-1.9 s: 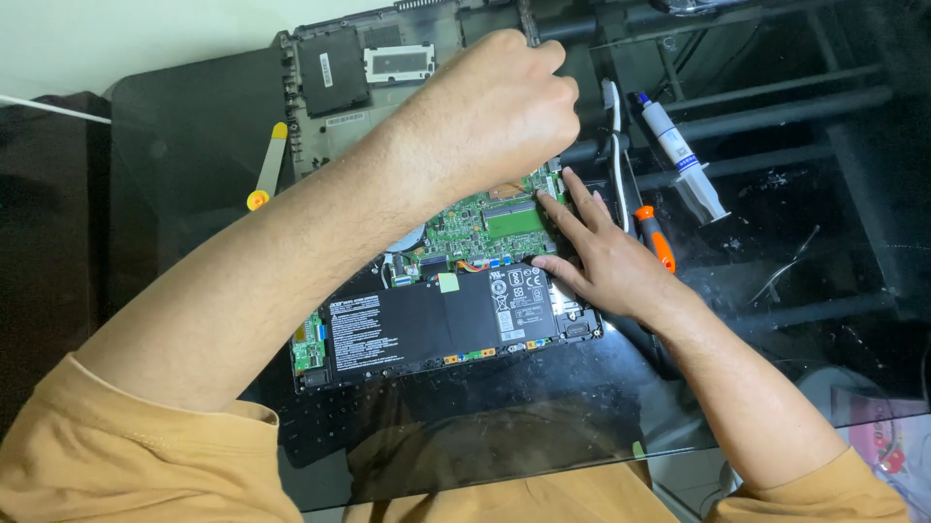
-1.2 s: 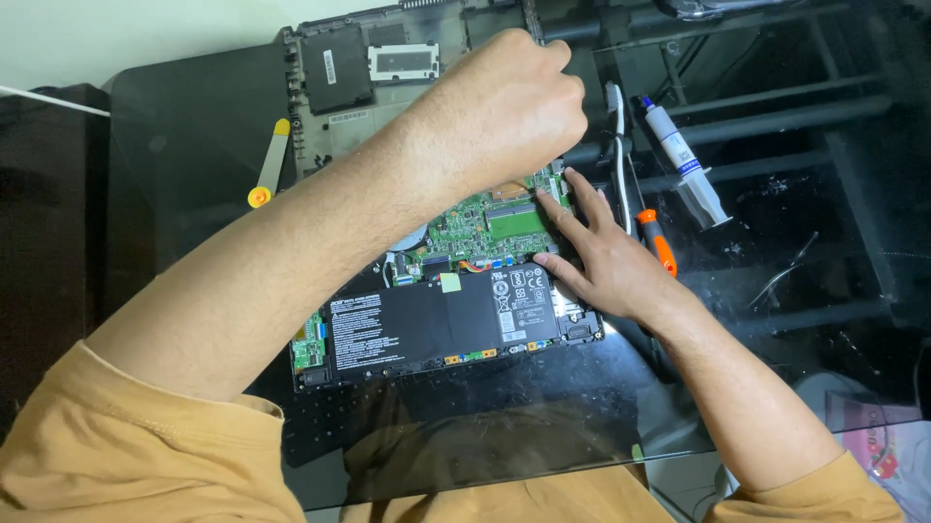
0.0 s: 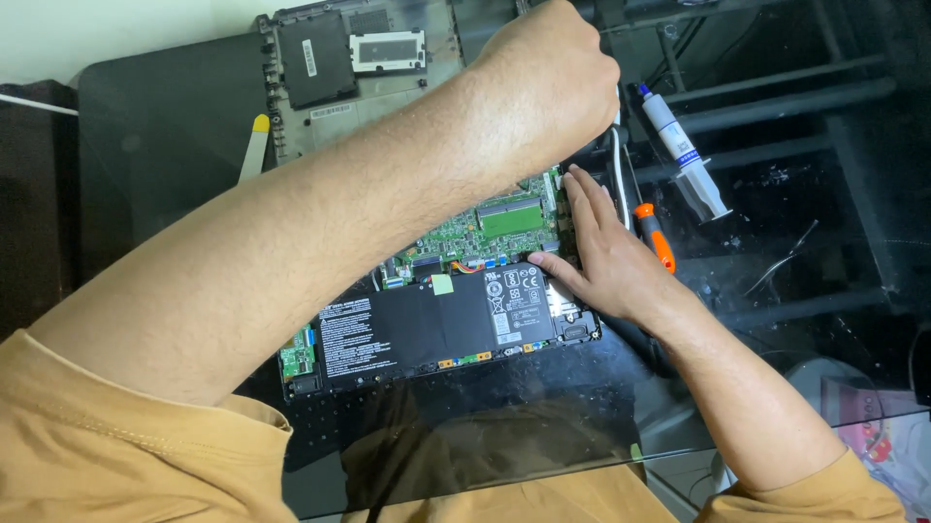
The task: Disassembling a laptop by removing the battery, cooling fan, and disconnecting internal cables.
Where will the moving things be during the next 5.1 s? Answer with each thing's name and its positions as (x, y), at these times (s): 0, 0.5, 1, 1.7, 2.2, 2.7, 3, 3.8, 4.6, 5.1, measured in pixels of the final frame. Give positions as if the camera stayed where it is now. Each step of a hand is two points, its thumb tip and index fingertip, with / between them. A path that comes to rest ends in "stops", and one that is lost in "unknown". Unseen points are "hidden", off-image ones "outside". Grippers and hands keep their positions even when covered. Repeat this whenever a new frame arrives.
black precision screwdriver with tape on shaft: hidden hidden hidden hidden (549, 124) (421, 160) (417, 151) (408, 140) (417, 162) (394, 146)
cooling fan with copper heat pipe: (401, 235) (401, 235) (401, 235) (401, 235) (401, 235) (392, 210) stops
left hand: (540, 101)/(533, 120) (568, 116)/(567, 136) (575, 125)/(578, 123) (555, 115)/(545, 120) (503, 110)/(448, 89) (414, 257)/(365, 177) (406, 246)/(364, 182) stops
right hand: (533, 256)/(569, 174) (532, 254)/(566, 174) (533, 255)/(566, 173) (534, 256)/(568, 173) (535, 256)/(568, 173) (526, 254)/(561, 177) (526, 254)/(560, 177) (527, 254)/(560, 179) (526, 209)/(527, 181) (531, 187)/(528, 181)

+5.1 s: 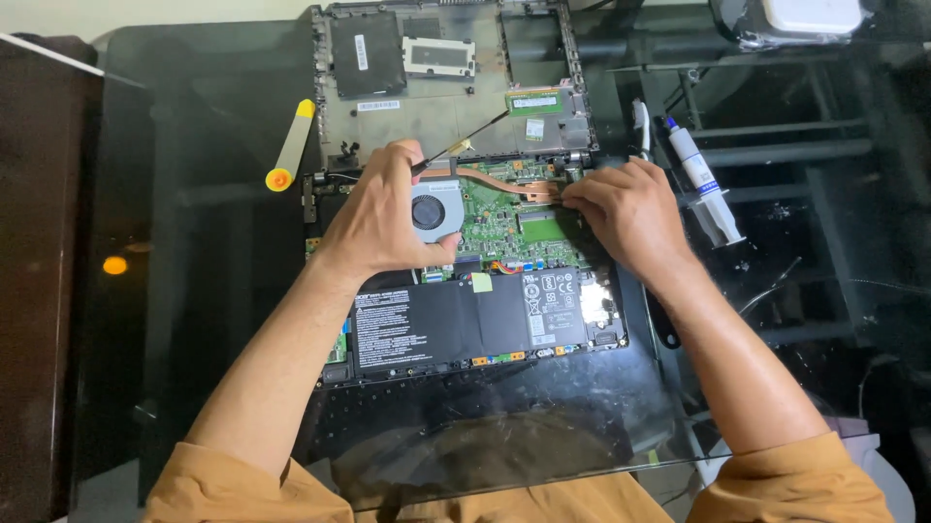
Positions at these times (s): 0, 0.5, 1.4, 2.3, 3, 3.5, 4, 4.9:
black precision screwdriver with tape on shaft: (458, 147) (454, 141) (491, 150) (510, 179) (492, 156) (394, 92) (333, 66) (375, 90)
cooling fan with copper heat pipe: (451, 200) (451, 196) (486, 251) (492, 272) (487, 260) (481, 182) (466, 165) (490, 176)
left hand: (460, 241)/(420, 173) (461, 237)/(420, 168) (438, 200)/(476, 247) (450, 226)/(476, 267) (444, 211)/(470, 256) (443, 181)/(426, 180) (410, 168)/(371, 162) (443, 186)/(404, 180)
right hand: (570, 201)/(568, 195) (577, 190)/(578, 184) (649, 197)/(640, 163) (664, 218)/(651, 209) (664, 211)/(651, 206) (640, 184)/(634, 175) (622, 180)/(616, 169) (630, 177)/(640, 151)

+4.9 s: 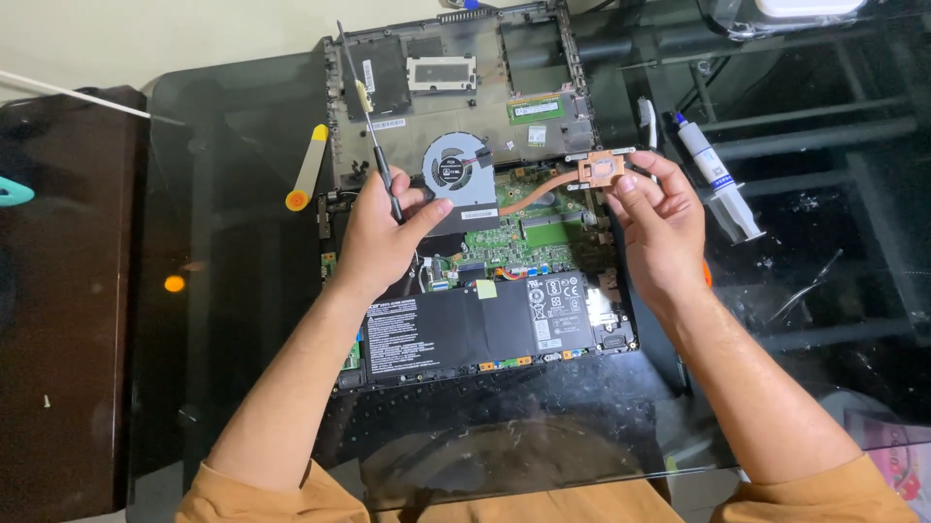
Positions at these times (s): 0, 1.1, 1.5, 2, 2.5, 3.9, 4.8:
black precision screwdriver with tape on shaft: (367, 116) (303, 31) (317, 19) (328, 41) (324, 96) (334, 209) (336, 217)
cooling fan with copper heat pipe: (480, 189) (402, 93) (404, 90) (404, 94) (399, 105) stops
left hand: (436, 200)/(400, 197) (372, 101)/(342, 101) (376, 102)/(348, 98) (375, 102)/(345, 94) (311, 150)/(316, 197) (304, 231)/(291, 227) (310, 238)/(299, 229)
right hand: (622, 180)/(633, 154) (606, 190)/(604, 186) (607, 189)/(606, 195) (611, 190)/(614, 191) (696, 158)/(685, 170) (630, 243)/(621, 202) (623, 241)/(612, 203)

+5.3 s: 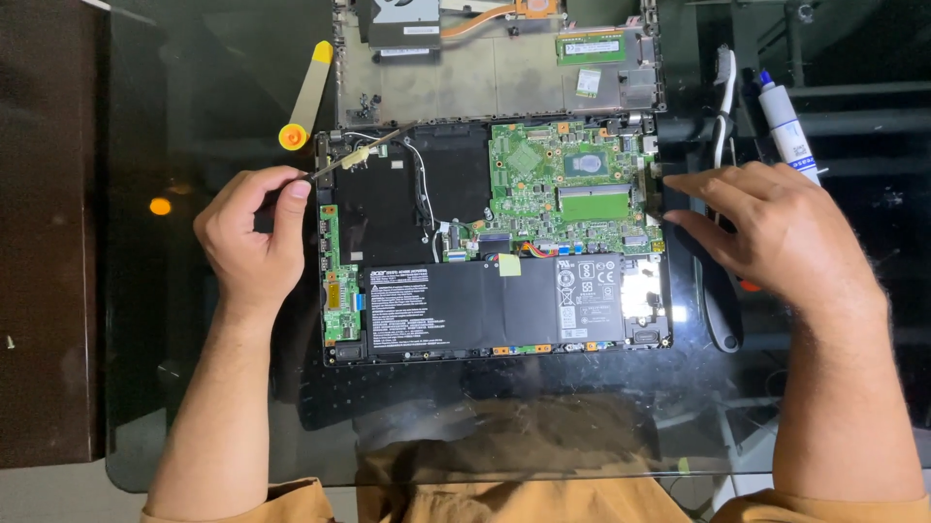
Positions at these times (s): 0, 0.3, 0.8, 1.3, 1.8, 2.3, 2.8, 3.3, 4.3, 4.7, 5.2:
black precision screwdriver with tape on shaft: (349, 160) (353, 175) (334, 155) (459, 275) (456, 247) (307, 162) (178, 121) (153, 116) (122, 114) (127, 116) (146, 111)
flat black laptop battery: (496, 302) (496, 302) (496, 302) (495, 300) (496, 303) (489, 297) (495, 192) outside outside outside outside
left hand: (302, 182)/(299, 177) (314, 188)/(308, 182) (308, 190)/(303, 194) (421, 370)/(403, 275) (422, 351)/(396, 277) (366, 288)/(315, 273) (264, 194)/(270, 206) (230, 184)/(251, 191) (222, 188)/(234, 195) (233, 198)/(229, 207) (244, 199)/(242, 207)
right hand: (678, 217)/(686, 185) (668, 220)/(682, 197) (612, 314)/(623, 253) (592, 356)/(613, 265) (584, 355)/(614, 270) (626, 274)/(617, 255) (634, 190)/(622, 168) (725, 11)/(717, 24) outside outside outside

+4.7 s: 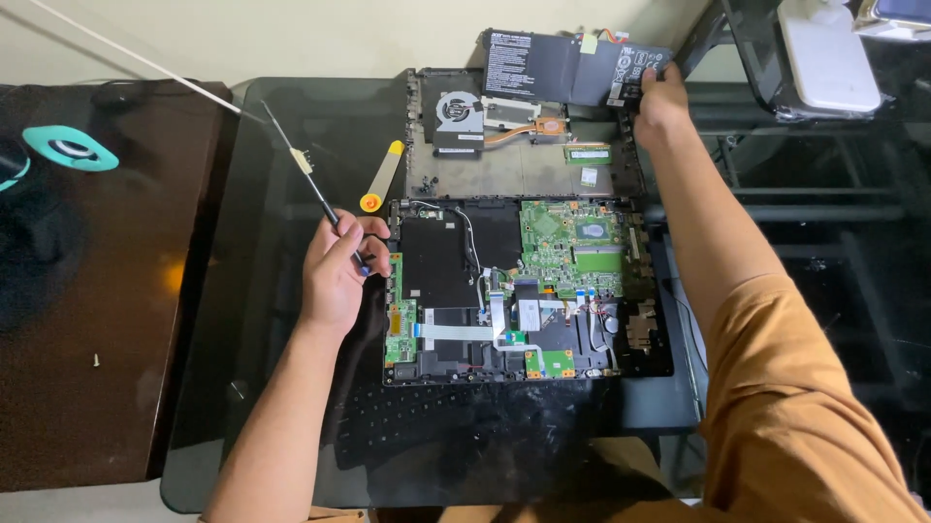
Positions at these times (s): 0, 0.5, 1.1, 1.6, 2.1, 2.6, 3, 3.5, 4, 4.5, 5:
black precision screwdriver with tape on shaft: (305, 170) (317, 168) (350, 168) (400, 187) (404, 192) (406, 196) (410, 202) (421, 203) (425, 199) (433, 202) (440, 205)
flat black laptop battery: (573, 70) (568, 74) (574, 102) stops
coin cell battery with wire: (611, 324) (611, 324) (611, 324) (627, 331) (644, 339) (642, 336) (642, 327) (642, 315) (642, 302) (600, 191) (536, 179)
left hand: (359, 229)/(351, 237) (366, 230)/(359, 238) (391, 230)/(382, 243) (426, 250)/(409, 254) (429, 253)/(413, 254) (430, 256)/(410, 260) (431, 258)/(410, 266) (436, 259)/(414, 268) (436, 254)/(417, 267) (441, 261)/(414, 270) (443, 264)/(422, 270)
right hand: (650, 69)/(658, 55) (634, 70)/(649, 69) (657, 207)/(659, 191) (624, 328)/(631, 297) (628, 323)/(639, 326) (628, 327)/(640, 331) (645, 302)/(642, 290) (632, 296)/(619, 290) (646, 281)/(640, 279) (622, 173)/(616, 168) (557, 150)/(554, 151)

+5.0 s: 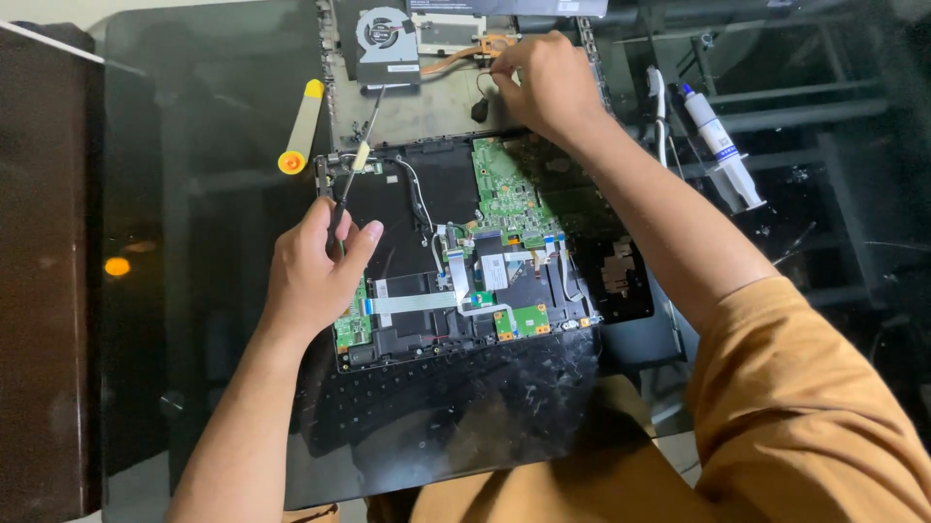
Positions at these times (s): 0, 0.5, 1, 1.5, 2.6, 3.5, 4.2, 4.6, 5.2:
right hand: (499, 72)/(496, 73) (515, 111)/(509, 83) (619, 220)/(614, 211) (587, 227)/(585, 222) (575, 225)/(575, 230) (564, 228)/(565, 230) (563, 225)/(564, 227) (560, 232)/(562, 233) (559, 224)/(560, 220)

